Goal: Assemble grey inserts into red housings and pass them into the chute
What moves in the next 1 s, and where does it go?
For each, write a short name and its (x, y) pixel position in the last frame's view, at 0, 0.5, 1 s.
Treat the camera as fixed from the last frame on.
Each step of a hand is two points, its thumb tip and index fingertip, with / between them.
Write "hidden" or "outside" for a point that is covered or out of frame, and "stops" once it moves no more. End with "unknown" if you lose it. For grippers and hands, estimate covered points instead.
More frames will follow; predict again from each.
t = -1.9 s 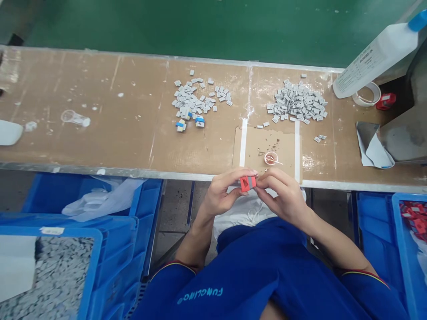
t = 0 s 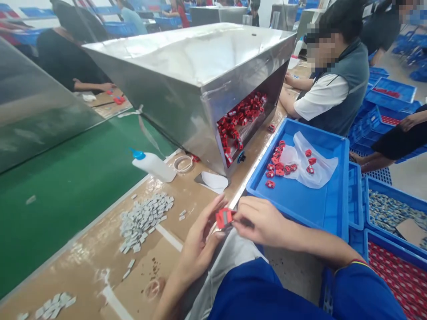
red housing with grey insert: (224, 218) (253, 152) (266, 121)
left hand: (220, 231)/(219, 202) (206, 225)/(208, 220) unknown
right hand: (236, 217)/(240, 223) (269, 128)/(268, 130) (226, 170)/(213, 145)

